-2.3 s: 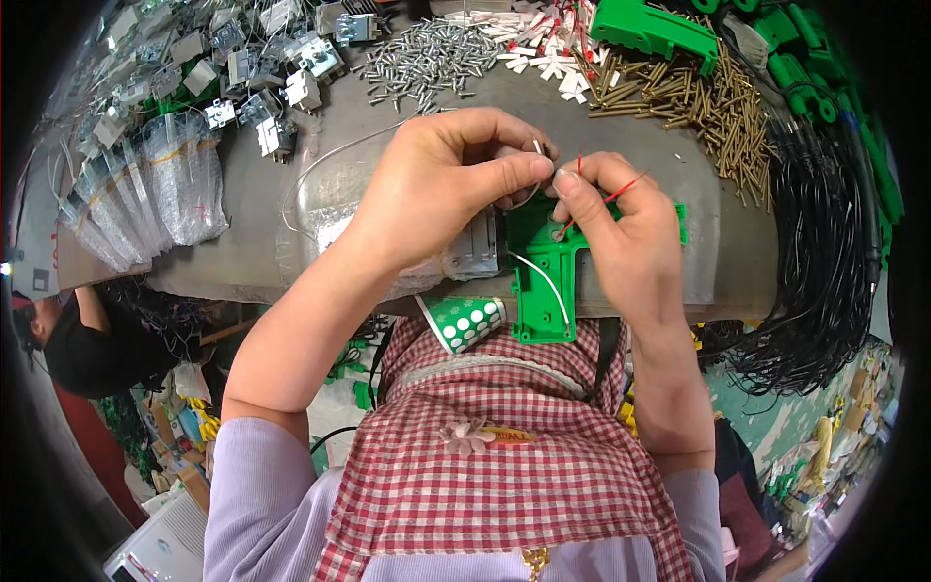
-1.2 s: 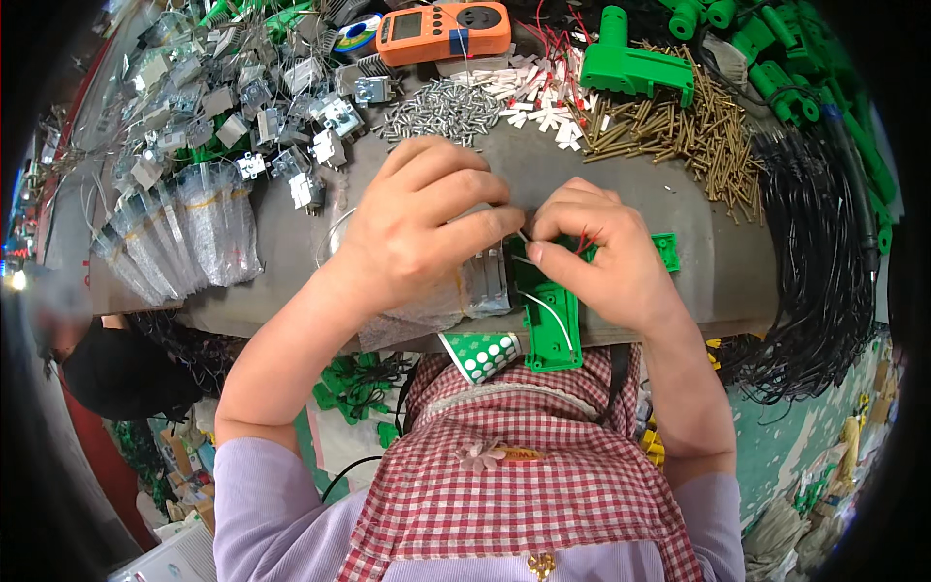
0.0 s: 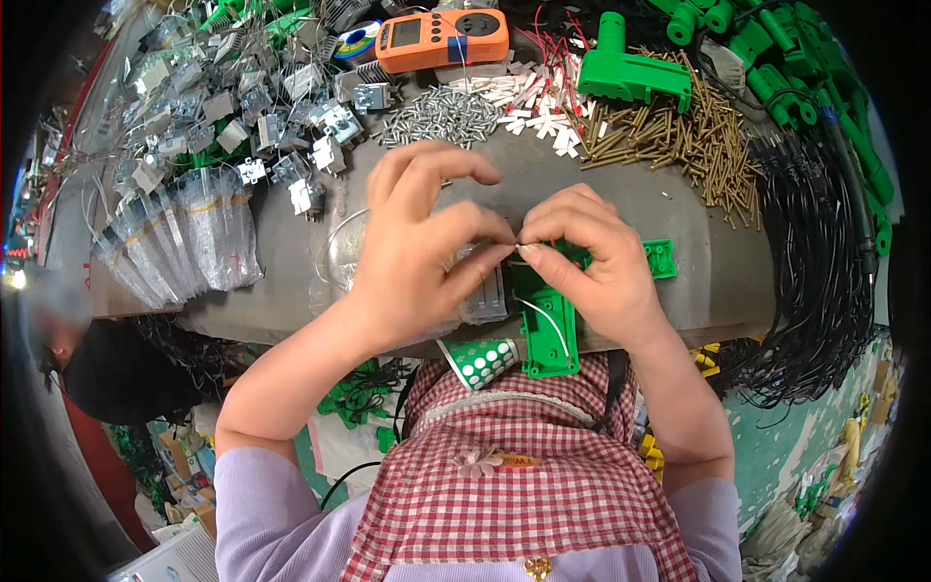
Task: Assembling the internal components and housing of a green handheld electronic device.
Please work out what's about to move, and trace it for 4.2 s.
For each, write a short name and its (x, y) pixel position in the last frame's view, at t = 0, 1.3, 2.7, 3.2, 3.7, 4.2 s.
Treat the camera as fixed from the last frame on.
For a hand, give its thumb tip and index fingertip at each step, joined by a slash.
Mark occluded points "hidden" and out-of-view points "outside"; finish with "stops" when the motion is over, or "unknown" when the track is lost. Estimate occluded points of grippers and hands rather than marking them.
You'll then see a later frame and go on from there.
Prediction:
black power cord: hidden hidden hidden hidden (879, 268) (878, 214)
small white insulating sleeve: hidden hidden (529, 245) (511, 239) (527, 247) (527, 247)
left hand: (493, 243)/(488, 228) (510, 127)/(503, 115) (510, 251)/(517, 232) (456, 236)/(451, 230) (450, 333)/(461, 207) (631, 325)/(674, 304)
right hand: (527, 268)/(528, 249) (533, 264)/(532, 250) (536, 255)/(538, 241) (534, 268)/(545, 233) unknown

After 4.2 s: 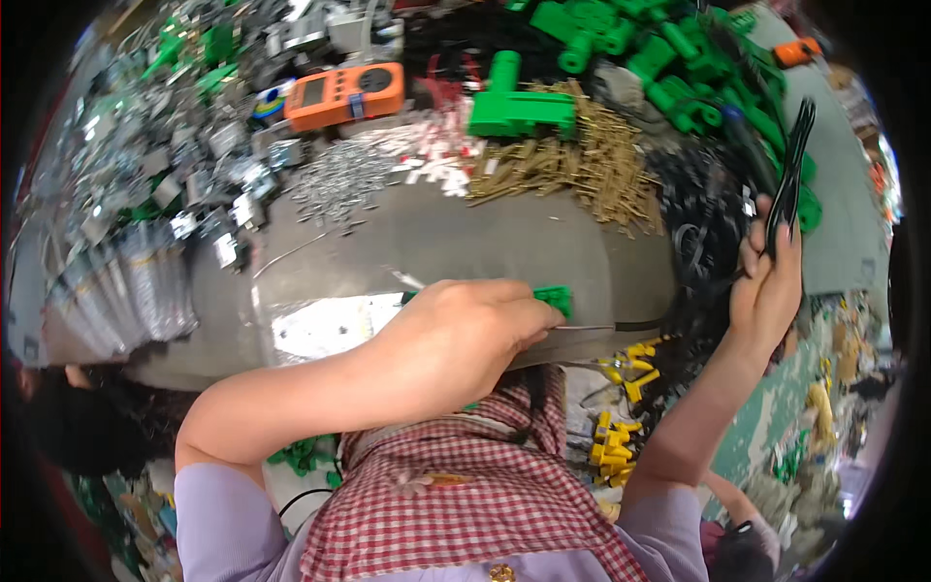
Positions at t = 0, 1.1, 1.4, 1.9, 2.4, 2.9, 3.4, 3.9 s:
black power cord: (787, 189) (642, 217) (642, 214) (647, 226) (640, 219) stops
small white insulating sleeve: hidden hidden hidden (460, 156) (446, 195) (457, 212) (457, 217) hidden
left hand: (517, 342)/(555, 317) (451, 167)/(454, 153) (464, 154)/(452, 142) (453, 165)/(449, 155) (461, 207)/(454, 196) (470, 222)/(462, 208) (468, 227)/(462, 214) (464, 241)/(468, 231)
right hand: (787, 222)/(777, 195) (519, 237)/(512, 228) (512, 223)/(495, 216) (513, 211)/(506, 212) (493, 227)/(492, 225) (491, 229)/(493, 226) (485, 237)/(486, 232) (492, 247)/(501, 192)

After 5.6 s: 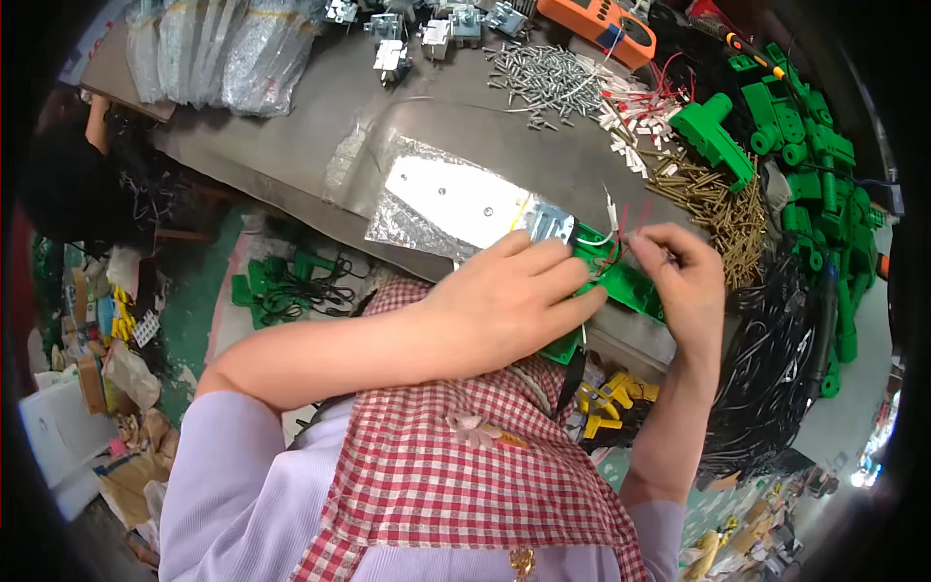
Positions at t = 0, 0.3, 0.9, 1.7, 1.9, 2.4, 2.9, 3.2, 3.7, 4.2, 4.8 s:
green housing half with wires and wrapped metal blade: (608, 276) (585, 290) stops
left hand: (534, 324)/(558, 305) (578, 262)/(592, 252) (596, 247)/(604, 234) (641, 262)/(651, 220) (650, 269)/(646, 230) (678, 245)/(674, 239) (677, 253)/(669, 244) (617, 249)/(616, 233) (606, 245)/(605, 235) (605, 248)/(602, 238) (598, 250)/(613, 244)
right hand: (635, 247)/(638, 246) (627, 246)/(630, 239) (604, 262)/(610, 257) (666, 272)/(649, 240) (674, 256)/(668, 237) (685, 239)/(691, 222) (720, 215)/(704, 211) (662, 238)/(658, 230) (636, 250)/(626, 245) (630, 255)/(625, 247) (632, 250)/(622, 256)

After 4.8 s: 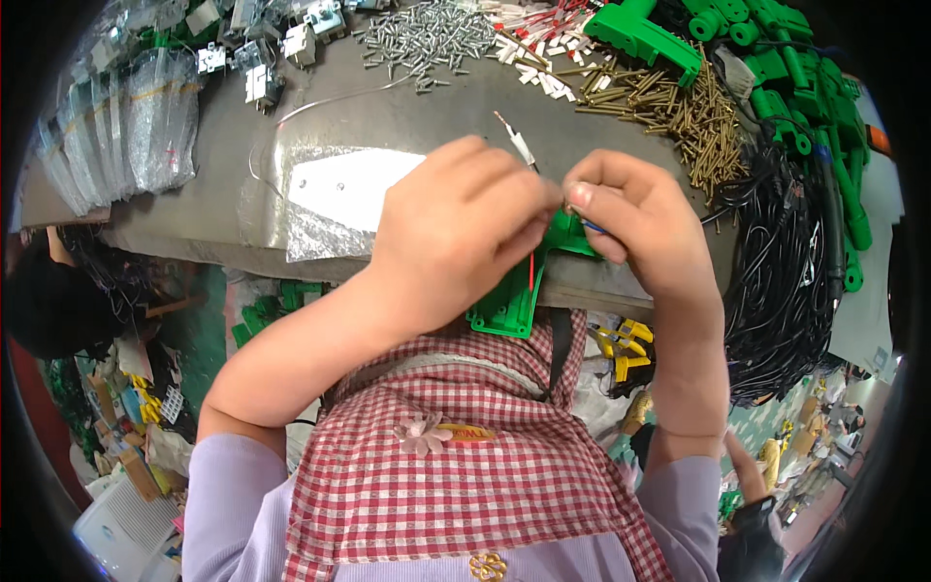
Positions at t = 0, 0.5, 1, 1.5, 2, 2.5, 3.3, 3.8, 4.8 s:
black power cord: (713, 218) (717, 204) (700, 216) (711, 212) (732, 212) (716, 215) stops
left hand: (528, 199)/(540, 187) (536, 198)/(529, 183) (527, 195)/(538, 179) (516, 185)/(524, 160) (531, 183)/(559, 157) (540, 153)/(601, 140) (531, 150)/(578, 143) (524, 177)/(565, 166) (526, 168)/(544, 145)
right hand: (567, 187)/(562, 196) (581, 192)/(581, 157) (565, 188)/(578, 185) (564, 166)/(551, 185) (603, 183)/(590, 162) (574, 187)/(556, 186) (571, 189)/(545, 190) (566, 196)/(536, 191) (571, 195)/(582, 185)

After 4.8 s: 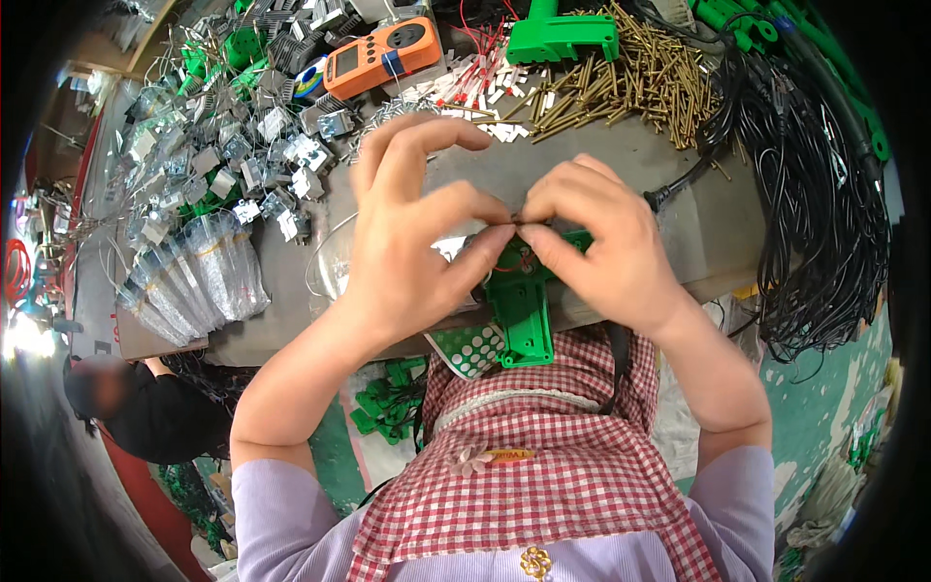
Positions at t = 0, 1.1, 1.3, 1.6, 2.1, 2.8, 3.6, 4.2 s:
small white insulating sleeve: hidden hidden (511, 130) (502, 125) (489, 173) (511, 196) (515, 205) hidden
left hand: (487, 227)/(482, 207) (489, 139)/(488, 125) (498, 138)/(498, 125) (480, 137)/(478, 125) (488, 184)/(481, 167) (495, 207)/(496, 185) (499, 210)/(503, 196) (501, 215)/(511, 196)
right hand: (529, 233)/(538, 219) (533, 228)/(545, 218) (532, 226)/(543, 216) (533, 217)/(545, 210) (535, 210)/(544, 205) (531, 216)/(540, 207) (533, 238)/(551, 219) (531, 241)/(551, 223)

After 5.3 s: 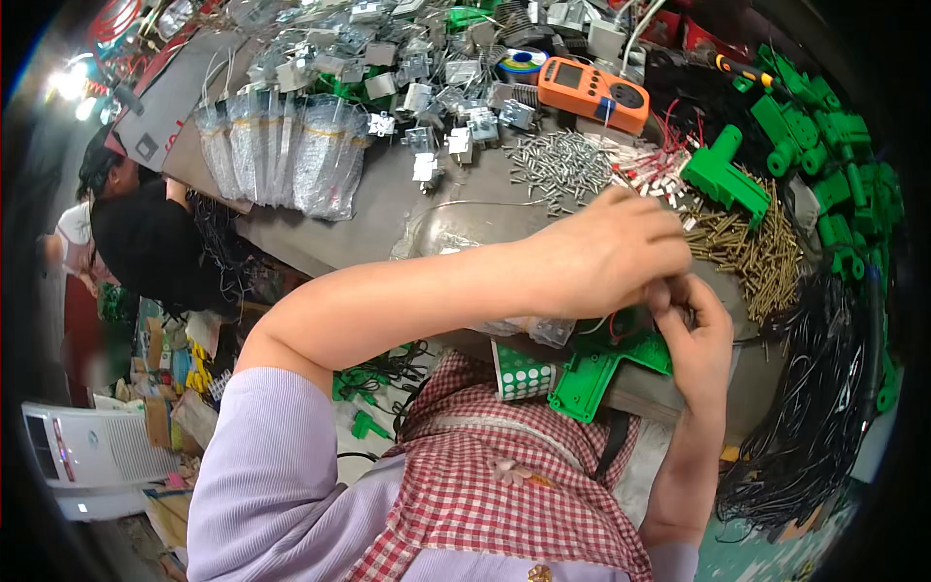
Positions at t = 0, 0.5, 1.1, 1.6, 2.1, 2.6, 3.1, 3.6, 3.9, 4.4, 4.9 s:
grey finned heat sink: hidden hidden (512, 99) (568, 329) (594, 408) (581, 397) (597, 359) (578, 347) stops
metal thermostat switch with wire: hidden hidden hidden hidden (401, 158) (536, 274) (530, 242) (529, 235) (522, 267) (593, 396) hidden
left hand: (653, 291)/(660, 269) (643, 269)/(633, 263) (495, 107)/(500, 93) (519, 304)/(544, 275) (402, 156)/(407, 143) (544, 276)/(552, 254) (548, 245)/(546, 219) (540, 242)/(537, 217) (534, 285)/(519, 242) (489, 293)/(506, 262) (528, 379)/(564, 363)
right hand: (655, 306)/(665, 308) (652, 304)/(663, 309) (684, 306)/(692, 283) (572, 380)/(590, 305) (571, 429)/(614, 389) (566, 418)/(599, 373) (589, 388)/(602, 336) (582, 374)/(590, 322) (571, 279)/(575, 257) (595, 342)/(586, 315) (641, 420)/(624, 392)

